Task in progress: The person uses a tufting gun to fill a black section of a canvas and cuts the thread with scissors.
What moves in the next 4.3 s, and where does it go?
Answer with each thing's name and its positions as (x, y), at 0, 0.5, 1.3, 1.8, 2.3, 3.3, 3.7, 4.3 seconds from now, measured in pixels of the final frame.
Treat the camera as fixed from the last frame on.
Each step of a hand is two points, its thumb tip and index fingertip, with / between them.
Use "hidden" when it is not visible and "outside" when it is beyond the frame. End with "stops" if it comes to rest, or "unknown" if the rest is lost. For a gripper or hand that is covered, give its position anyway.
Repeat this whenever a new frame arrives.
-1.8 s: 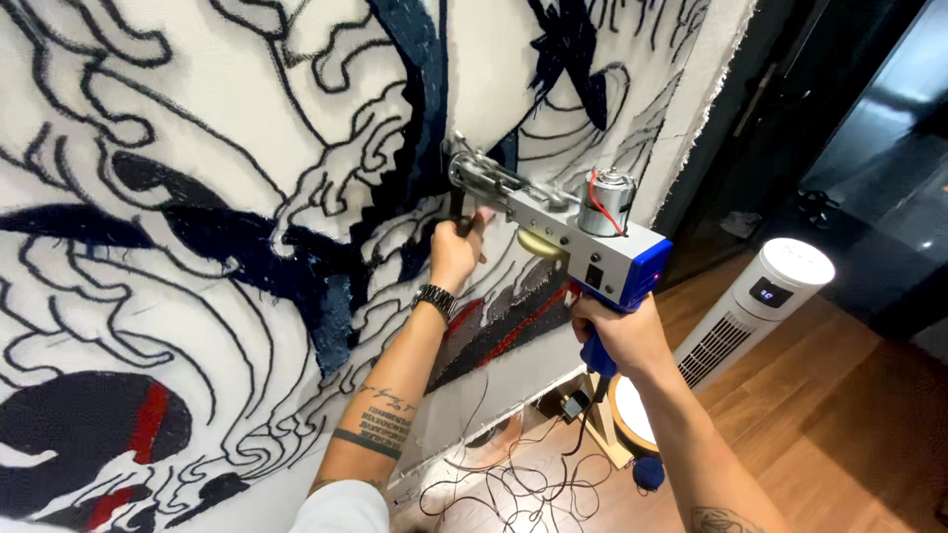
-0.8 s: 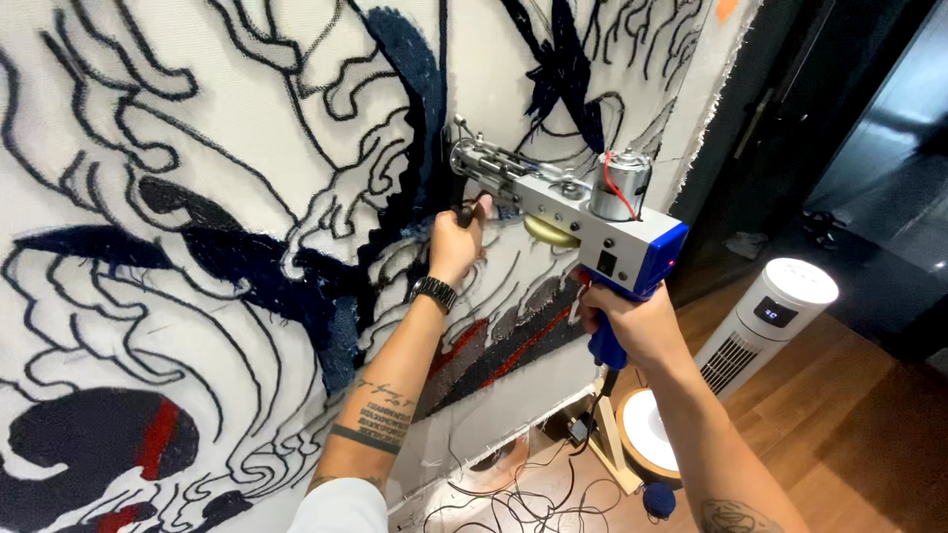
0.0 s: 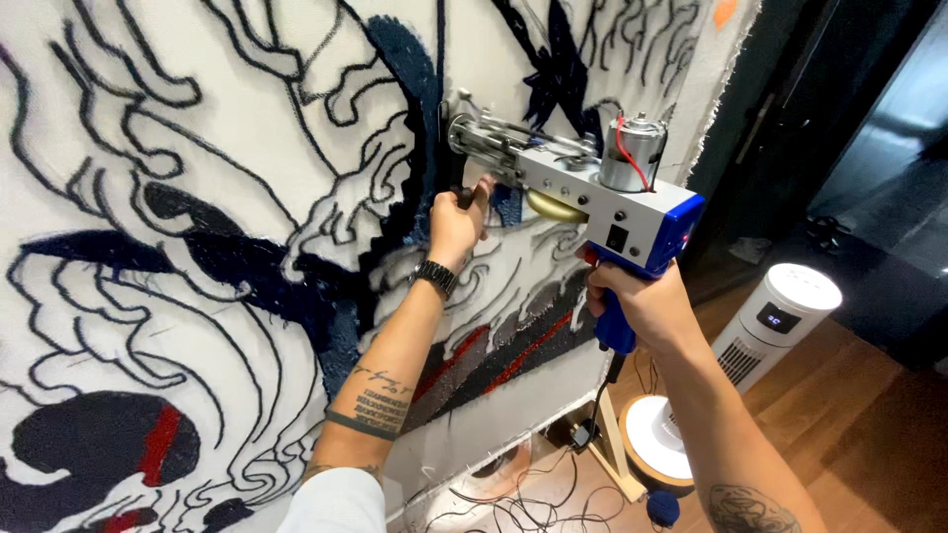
silver and blue tufting gun: (597, 201) (602, 178) (611, 137) (620, 107) (633, 70) (668, 19) (752, 89) (693, 264)
dark blue yarn strand: hidden hidden hidden hidden hidden hidden (523, 240) (532, 317)
left hand: (489, 178)/(494, 213) (492, 169)/(491, 201) (490, 127)/(495, 158) (489, 111)/(496, 133) (489, 78)/(494, 111) (499, 48)/(504, 77) (551, 96)/(556, 110) (549, 257)/(548, 261)
right hand: (590, 274)/(597, 276) (596, 260)/(603, 258) (600, 227)/(600, 204) (608, 200)/(608, 176) (620, 173)/(618, 149) (640, 133)/(640, 126) (739, 217)/(723, 180) (702, 358)/(691, 317)

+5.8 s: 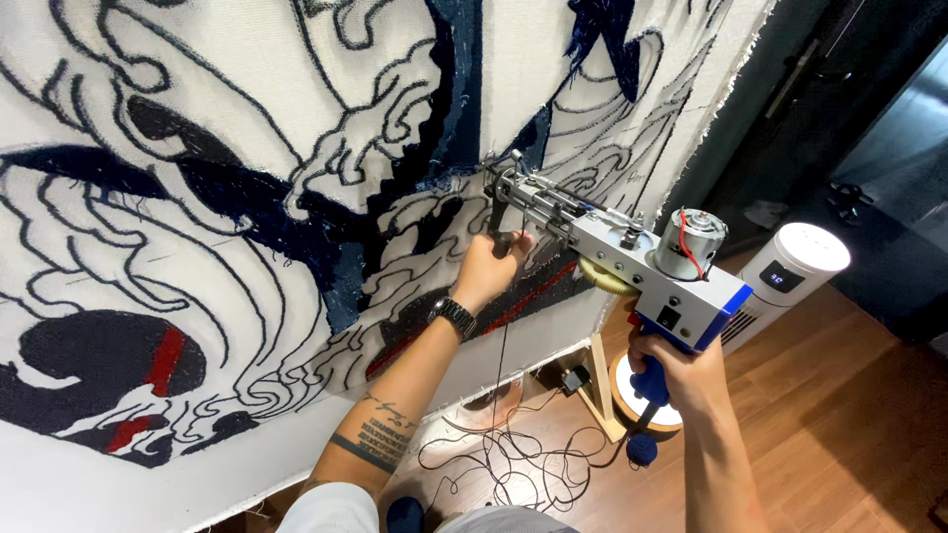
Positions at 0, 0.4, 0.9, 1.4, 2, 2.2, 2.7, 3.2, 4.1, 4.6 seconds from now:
silver and blue tufting gun: (634, 266) (628, 262) (590, 246) (585, 239) (584, 230) (590, 225) (594, 211) (605, 198) (625, 184) (647, 207)
dark blue yarn strand: (507, 314) (507, 309) (497, 279) (496, 270) (498, 264) (502, 258) (500, 253) (503, 238) (505, 221) (513, 237)
left hand: (533, 241)/(527, 239) (530, 241)/(523, 236) (511, 225)/(503, 221) (517, 214)/(499, 209) (515, 204)/(503, 200) (523, 198)/(508, 201) (523, 185)/(504, 182) (533, 175)/(516, 167) (533, 153)/(519, 145) (533, 188)/(539, 173)
right hand: (630, 338)/(637, 331) (624, 331)/(630, 321) (593, 316)/(600, 329) (578, 312)/(581, 328) (580, 307)/(583, 327) (582, 298)/(585, 319) (583, 286)/(585, 309) (593, 275)/(595, 295) (609, 261)/(616, 262) (628, 282)/(635, 288)

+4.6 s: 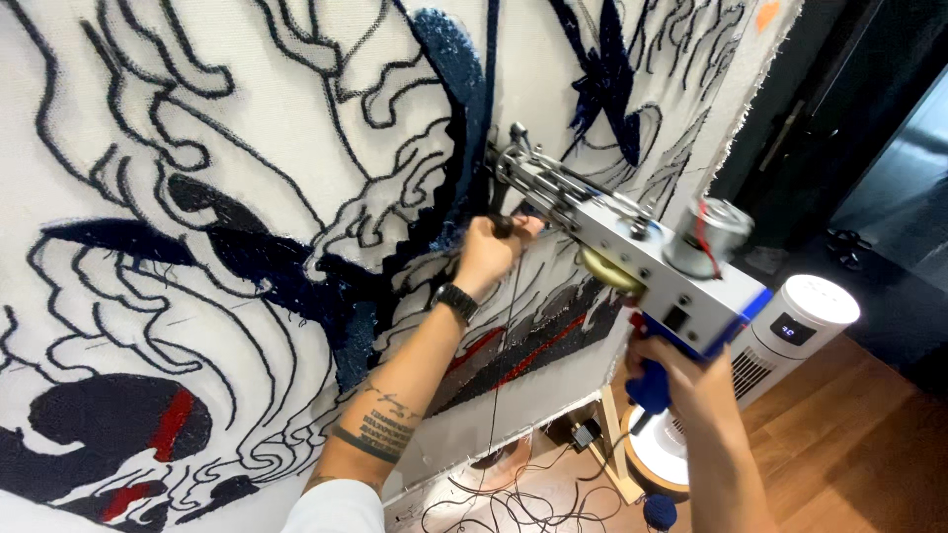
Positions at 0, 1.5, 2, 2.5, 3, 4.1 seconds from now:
silver and blue tufting gun: (643, 261) (595, 363) (619, 394) (567, 405) (550, 422) (551, 432)
dark blue yarn strand: (514, 289) (596, 363) (528, 323) (593, 414) (526, 475) (570, 509)
left hand: (532, 241)/(538, 227) (565, 394)/(553, 394) (532, 409)/(527, 414) (478, 422)/(476, 422) (470, 449)/(460, 449) (463, 462)/(458, 465)
right hand: (629, 336)/(636, 341) (601, 377)/(587, 363) (525, 327)/(520, 335) (593, 416)/(587, 407) (529, 479)/(525, 475) outside/(570, 511)

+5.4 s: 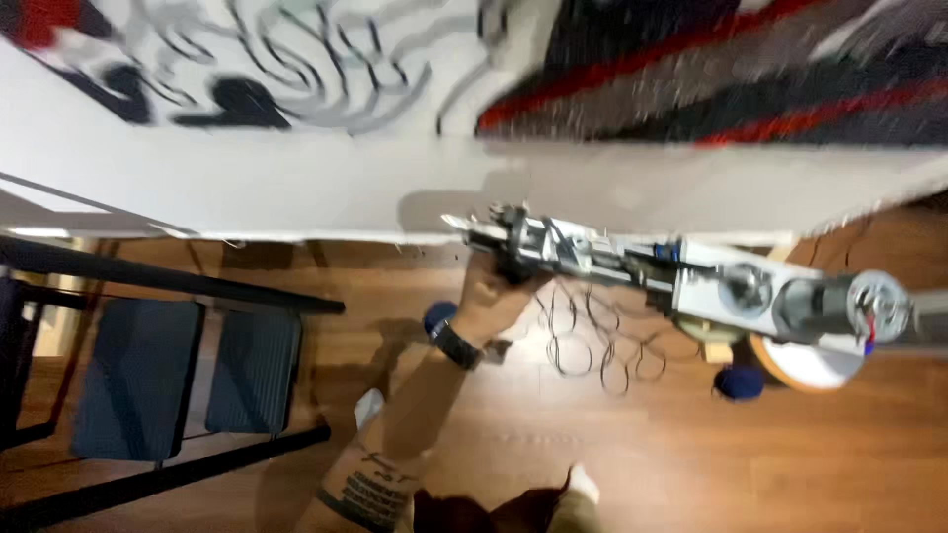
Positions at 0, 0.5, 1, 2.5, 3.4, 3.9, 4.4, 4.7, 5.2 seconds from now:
silver and blue tufting gun: (711, 289) (645, 301) (618, 266) (705, 323) (645, 342) (643, 345) (641, 339) (641, 343) (542, 298)
left hand: (562, 267)/(539, 219) (488, 283)/(495, 264) (497, 272)/(487, 255) (599, 341)/(583, 337) (576, 357)/(557, 336) (563, 328)/(558, 305) (548, 318)/(547, 308) (543, 322)/(546, 314) (523, 342)/(526, 332)

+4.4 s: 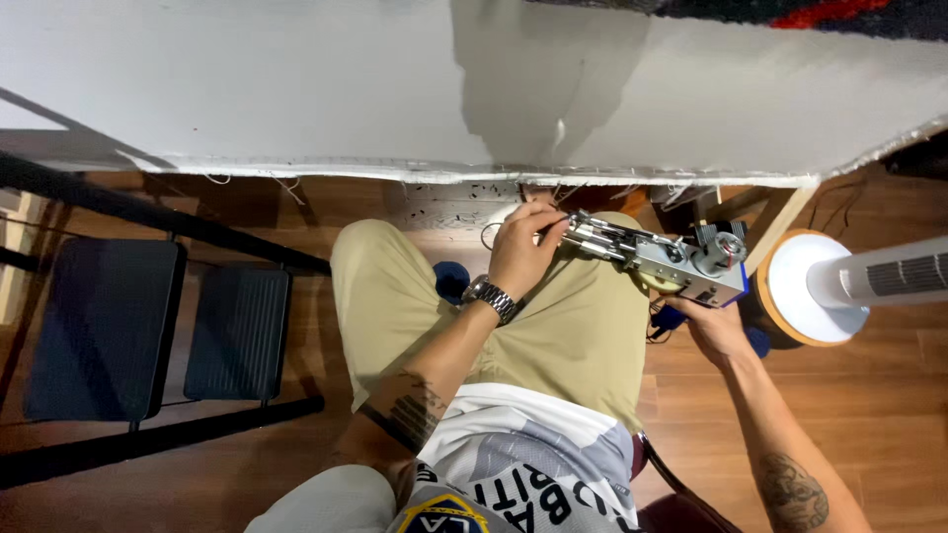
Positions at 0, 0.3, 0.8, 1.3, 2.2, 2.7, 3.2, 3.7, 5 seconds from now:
silver and blue tufting gun: (656, 259) (657, 261) (554, 211) (566, 215) (648, 259) stops
metal scissors: hidden hidden outside outside (556, 281) (589, 278) (582, 299) (563, 287) (546, 275)
left hand: (566, 224)/(565, 216) (563, 225)/(565, 218) (545, 237)/(546, 232) outside (557, 337)/(573, 332) (552, 242)/(547, 218) (531, 248)/(533, 234) (523, 250)/(523, 238) (514, 251)/(518, 241)
right hand: (657, 297)/(681, 255) (717, 279)/(722, 247) (568, 236)/(561, 226) (554, 220)/(551, 212) (586, 269)/(541, 282) (586, 298)/(570, 297) (582, 344)/(580, 339) (558, 319)/(565, 323) (545, 305)/(553, 308)

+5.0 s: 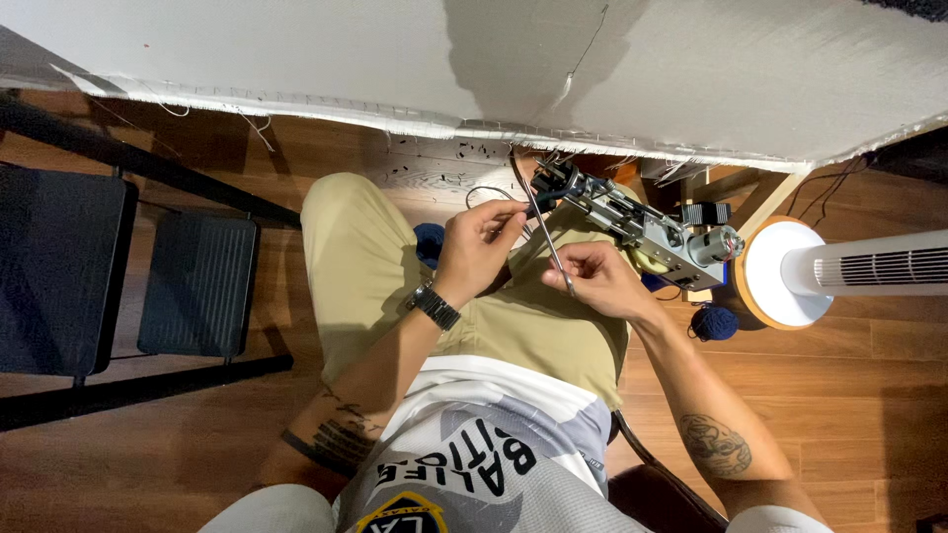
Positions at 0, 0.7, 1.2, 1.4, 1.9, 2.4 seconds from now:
silver and blue tufting gun: (653, 232) (653, 232) (653, 232) (653, 232) (653, 232) (640, 218)
metal scissors: (551, 244) (547, 269) (483, 222) (465, 224) (317, 216) (76, 268)
dark blue yarn strand: (533, 209) (436, 129) hidden hidden hidden hidden
left hand: (520, 217)/(525, 206) (501, 154)/(494, 145) (499, 218)/(505, 232) (376, 196)/(389, 198) (336, 227)/(337, 221) (82, 277)/(80, 279)
right hand: (545, 275)/(553, 279) (550, 309)/(543, 301) (498, 269)/(498, 235) (483, 270)/(474, 250) (451, 286)/(436, 267) (599, 236)/(645, 171)

